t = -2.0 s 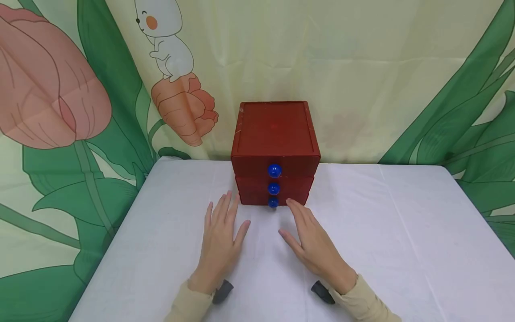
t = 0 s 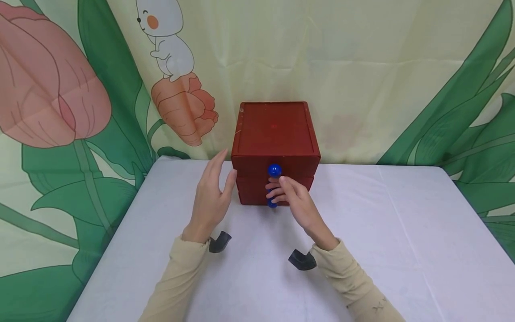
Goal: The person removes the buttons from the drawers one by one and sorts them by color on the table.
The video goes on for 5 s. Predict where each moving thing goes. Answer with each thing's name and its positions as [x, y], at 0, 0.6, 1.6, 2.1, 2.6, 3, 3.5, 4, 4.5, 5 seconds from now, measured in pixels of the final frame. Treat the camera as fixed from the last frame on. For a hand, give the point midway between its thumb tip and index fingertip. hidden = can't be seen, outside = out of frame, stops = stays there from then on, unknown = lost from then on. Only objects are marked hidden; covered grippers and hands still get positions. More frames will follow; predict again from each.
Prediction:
red drawer with blue knob: [275, 165] [275, 165] [275, 166] [275, 168] [275, 169] [275, 172] [275, 175] [276, 178] [276, 182] [276, 185]
left hand: [234, 160] [235, 149] stops
right hand: [276, 180] [272, 174] [271, 173] [272, 175] [272, 178] [272, 182] [273, 186] [273, 191] [273, 197] [272, 202]

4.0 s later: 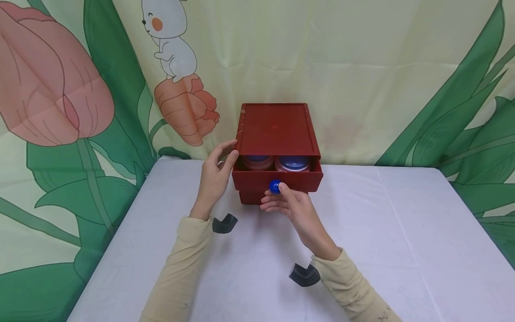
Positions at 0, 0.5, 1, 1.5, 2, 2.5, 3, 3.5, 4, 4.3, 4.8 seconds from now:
red drawer with blue knob: [277, 177] [277, 181] [277, 184] [278, 188] [278, 190] [278, 193] [278, 195] stops
right hand: [274, 190] [274, 196] [274, 200] [274, 205] [275, 209] [275, 213] [276, 218] [276, 223] [279, 221] [282, 221] [288, 219]

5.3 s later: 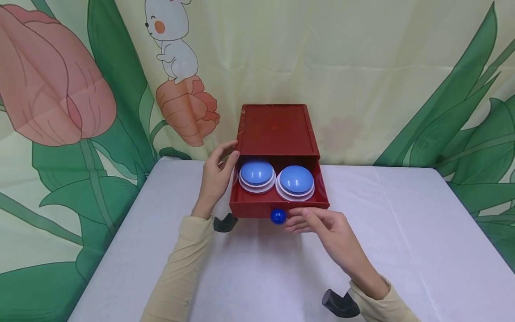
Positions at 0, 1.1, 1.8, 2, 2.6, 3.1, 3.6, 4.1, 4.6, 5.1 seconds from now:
blue button with white base: [295, 182] [295, 182] [295, 182] [295, 182] [295, 182] [294, 180] [294, 180] [294, 180] [296, 177] [303, 172]
right hand: [297, 214] [308, 188] [302, 176] [300, 176] [294, 176] [293, 180] [292, 181] [291, 184] [293, 180] [299, 175]

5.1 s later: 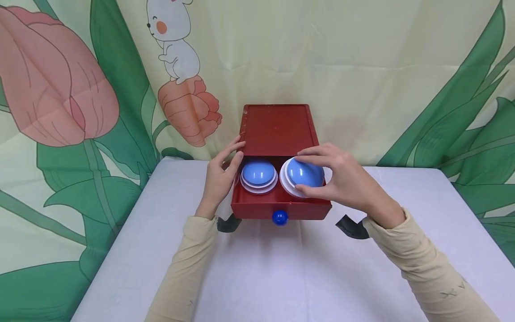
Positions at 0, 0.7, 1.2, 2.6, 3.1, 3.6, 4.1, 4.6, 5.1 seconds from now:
blue button with white base: [303, 176] [316, 167] [328, 167] [348, 171] [351, 178] [352, 183] [351, 189] [351, 194] [352, 194]
right hand: [301, 176] [316, 165] [328, 166] [348, 167] [351, 174] [350, 180] [349, 186] [349, 191] [351, 190]

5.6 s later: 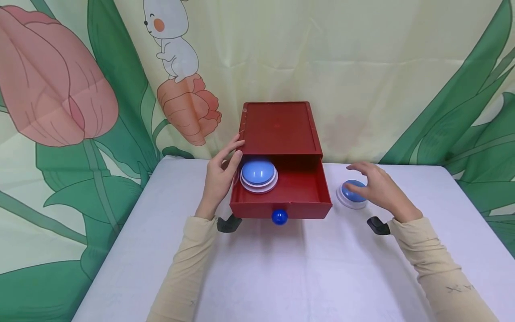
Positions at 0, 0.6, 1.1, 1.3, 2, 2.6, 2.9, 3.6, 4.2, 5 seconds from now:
right hand: [351, 178] [343, 163] [332, 157] [328, 158] [298, 167] [275, 174] [267, 176] [259, 173] [260, 176] [256, 180]

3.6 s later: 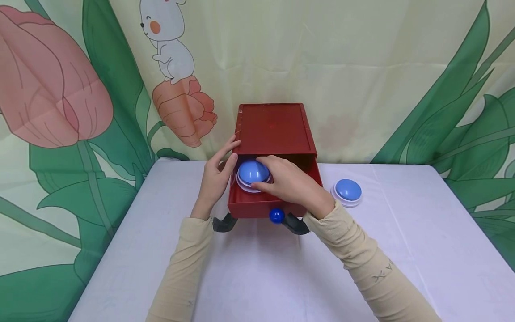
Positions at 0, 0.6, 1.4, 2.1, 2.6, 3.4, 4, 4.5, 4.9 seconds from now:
blue button with white base: [254, 175] [253, 178] [254, 181] [256, 176] [266, 174] [289, 167] [311, 160] [323, 162] [331, 162]
right hand: [256, 173] [256, 176] [253, 179] [255, 174] [266, 173] [291, 165] [315, 156] [327, 159] [336, 160]

